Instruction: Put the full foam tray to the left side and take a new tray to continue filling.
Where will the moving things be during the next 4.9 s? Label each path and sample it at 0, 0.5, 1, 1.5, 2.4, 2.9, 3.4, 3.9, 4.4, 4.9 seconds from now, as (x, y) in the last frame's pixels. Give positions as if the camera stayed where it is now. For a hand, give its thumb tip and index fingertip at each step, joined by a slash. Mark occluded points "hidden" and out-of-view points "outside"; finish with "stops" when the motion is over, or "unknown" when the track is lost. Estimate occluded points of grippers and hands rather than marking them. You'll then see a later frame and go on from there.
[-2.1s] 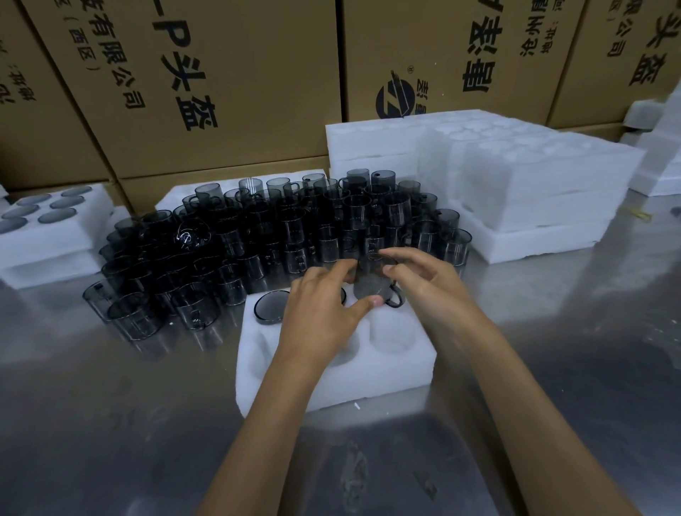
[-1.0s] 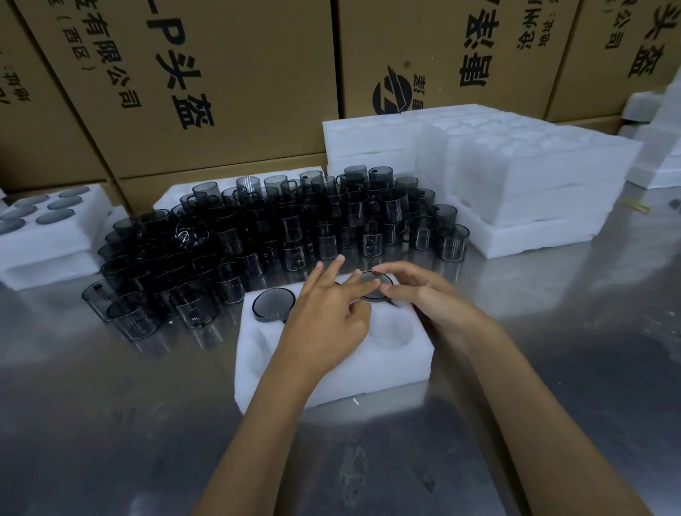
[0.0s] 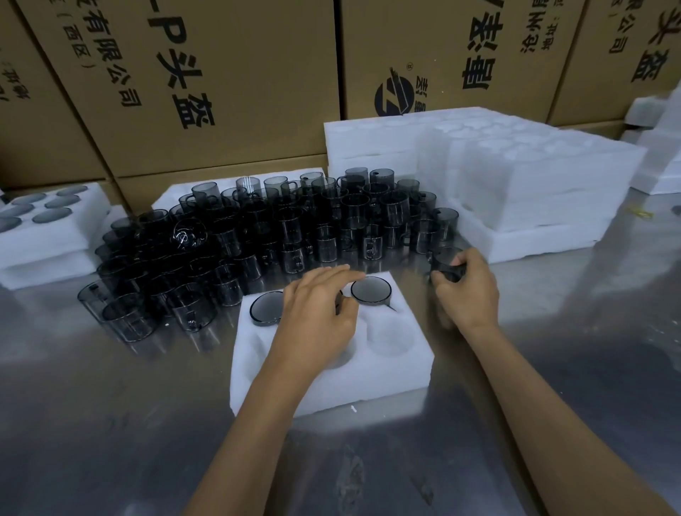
smoky black glass cup: (448, 267) (389, 253) (407, 283) (395, 326) (391, 334) (385, 320) stops
smoky black glass cup: hidden hidden hidden hidden hidden (398, 211) (398, 211) (401, 208) (402, 211) (338, 255)
left hand: (344, 295)/(365, 268) (365, 276)/(368, 237) (365, 279)/(372, 245) (363, 305)/(363, 283) (374, 325)/(382, 288) (363, 311)/(373, 279) (389, 300)/(385, 274) (388, 283)/(384, 262) (352, 251)/(343, 214) (325, 253)/(316, 218)
right hand: (437, 274)/(451, 267) (373, 275)/(406, 218) (383, 307)/(401, 254) (372, 349)/(389, 307) (402, 317)/(401, 273) (418, 288)/(418, 269) (420, 269)/(422, 244) (388, 215)/(418, 181) (381, 227)/(419, 201) (329, 283)/(351, 235)

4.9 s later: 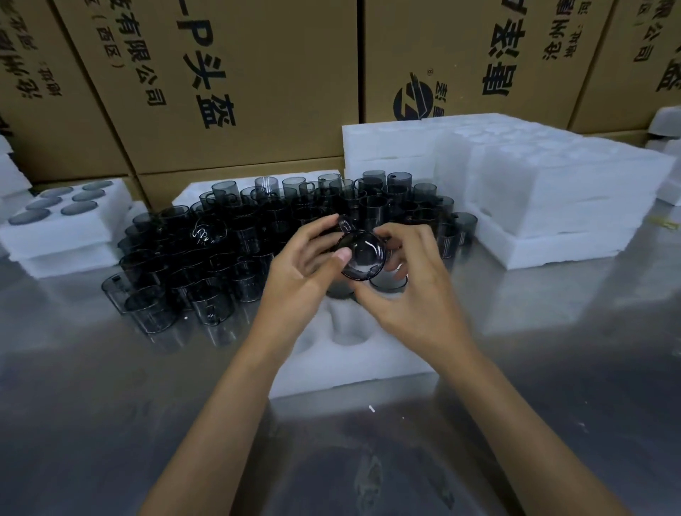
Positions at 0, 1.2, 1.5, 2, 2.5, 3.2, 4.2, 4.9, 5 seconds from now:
smoky black glass cup: (361, 254) (348, 327) stops
smoky black glass cup: hidden (306, 231) (306, 231) (306, 231) (312, 231) (298, 283) (286, 329) (291, 335) (292, 336)
left hand: (348, 252)/(339, 218) (303, 338)/(325, 319) (317, 344)/(330, 330) (308, 336)/(325, 319) (269, 310)/(283, 289) (300, 315)/(281, 256) (240, 333)/(263, 320) (252, 334)/(268, 333) (253, 333)/(268, 336)
right hand: (350, 283)/(374, 236) (375, 340)/(368, 319) (377, 335)/(370, 322) (343, 251)/(334, 229) (311, 234)/(311, 227) (315, 312)/(305, 283) (307, 336)/(303, 306) (317, 334)/(307, 324) (318, 337)/(308, 325)

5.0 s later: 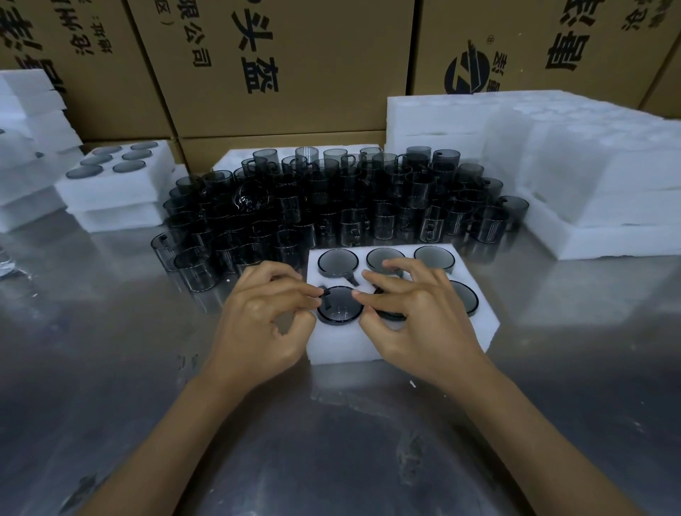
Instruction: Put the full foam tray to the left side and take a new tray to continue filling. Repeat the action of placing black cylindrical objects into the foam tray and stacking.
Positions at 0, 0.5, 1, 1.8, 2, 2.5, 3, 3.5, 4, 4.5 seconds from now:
white foam tray: (400, 304) (400, 304) (394, 281) (107, 125) (107, 140) (130, 132) stops
white foam tray: (624, 155) (624, 155) (624, 155) (624, 155) (624, 155) (624, 155) (624, 155) (624, 155) (624, 155) (680, 143)
smoky black glass cup: (434, 259) (438, 249) (441, 239) (137, 85) (147, 113) (160, 107) stops
smoky black glass cup: (462, 299) (458, 296) (455, 294) (122, 97) (131, 121) (150, 114) stops
smoky black glass cup: (393, 304) (393, 304) (395, 294) (107, 117) (110, 132) (139, 122) stops
smoky black glass cup: (339, 305) (341, 304) (338, 294) (60, 124) (65, 130) (97, 124) stops
left hand: (303, 298)/(315, 303) (293, 289)/(311, 284) (331, 286)/(336, 273) (104, 120)/(95, 170) (122, 127)/(90, 176) (152, 198)/(124, 183) (170, 192)/(138, 165) (185, 170)/(164, 169) (404, 274)/(417, 234) (412, 275)/(418, 256)
right hand: (366, 309)/(353, 296) (401, 286)/(381, 262) (466, 266)/(453, 284) (386, 255)/(382, 278) (385, 254)/(381, 276) (385, 252)/(372, 269) (385, 254)/(380, 272) (387, 258)/(377, 275) (486, 193)/(492, 162) (577, 157)/(599, 156)

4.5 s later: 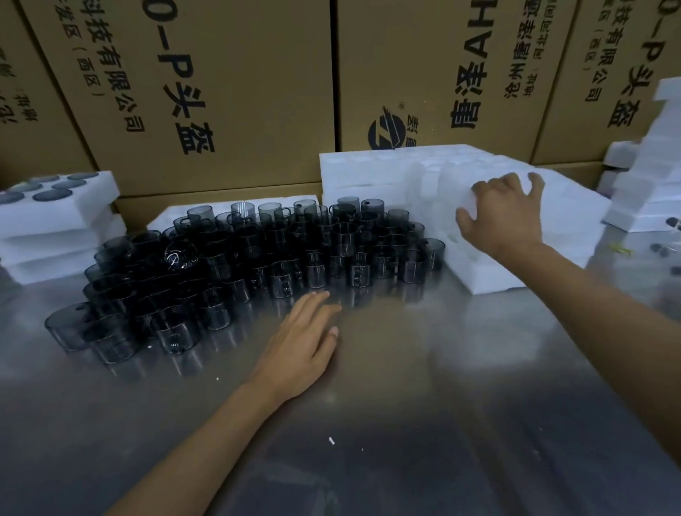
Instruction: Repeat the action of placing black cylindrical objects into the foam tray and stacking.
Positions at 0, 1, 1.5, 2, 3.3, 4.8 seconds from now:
white foam tray: (527, 197) (355, 351) (345, 360) (340, 363) stops
smoky black glass cup: hidden (353, 242) (353, 239) (310, 254) (277, 314) (287, 318)
left hand: (334, 324)/(341, 304) (279, 328)/(279, 306) (269, 328)/(272, 303) (255, 302)/(253, 275) (241, 330)/(264, 284) (212, 281)/(205, 245)
right hand: (464, 207)/(483, 204) (269, 327)/(287, 332) (347, 249)/(346, 237) (313, 275)/(316, 255) (285, 329)/(267, 285) (329, 297)/(318, 281)

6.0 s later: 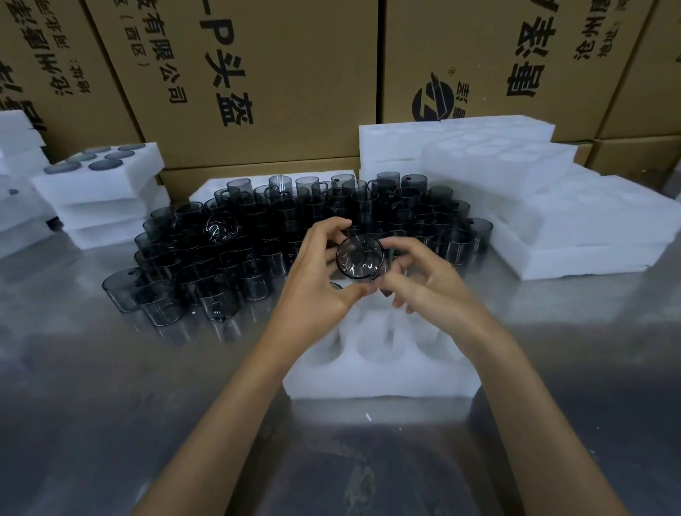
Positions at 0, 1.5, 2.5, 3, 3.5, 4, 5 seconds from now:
smoky black glass cup: (361, 257) (376, 296) (341, 290) stops
smoky black glass cup: (218, 297) (218, 297) (210, 296) (207, 296) (329, 242) (395, 265) (390, 289)
left hand: (379, 290)/(357, 226) (357, 302)/(370, 274) (251, 271)/(261, 252) (218, 303)/(219, 297) (343, 265)/(337, 259) (339, 295)/(371, 232) (392, 330)/(382, 270)
right hand: (374, 279)/(375, 244) (395, 305)/(384, 277) (361, 297)/(346, 274) (391, 279)/(373, 271) (347, 288)/(368, 219) (391, 293)/(406, 250) (393, 306)/(400, 267)

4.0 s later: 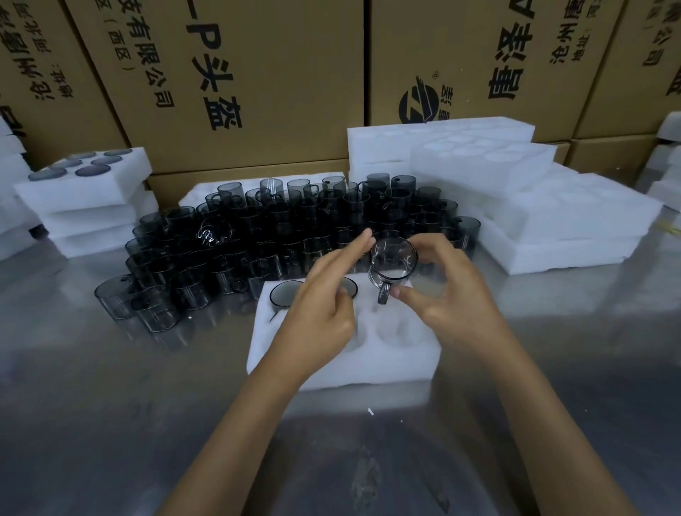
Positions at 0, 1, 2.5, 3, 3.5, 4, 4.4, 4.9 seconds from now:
smoky black glass cup: (392, 263) (387, 286) stops
smoky black glass cup: (229, 271) (229, 271) (244, 264) (287, 307) (281, 329) (286, 339) stops
left hand: (337, 293)/(368, 231) (390, 326)/(378, 268) (248, 263)/(241, 258) (269, 311)/(280, 289) (266, 319)/(284, 292) (279, 346)/(299, 297) (279, 342)/(276, 274) (170, 309)/(169, 287)
right hand: (388, 289)/(402, 248) (390, 302)/(394, 265) (409, 282)/(409, 266) (305, 319)/(297, 270) (279, 350)/(285, 295) (281, 351)/(299, 318) (278, 334)/(323, 344) (378, 276)/(369, 275)

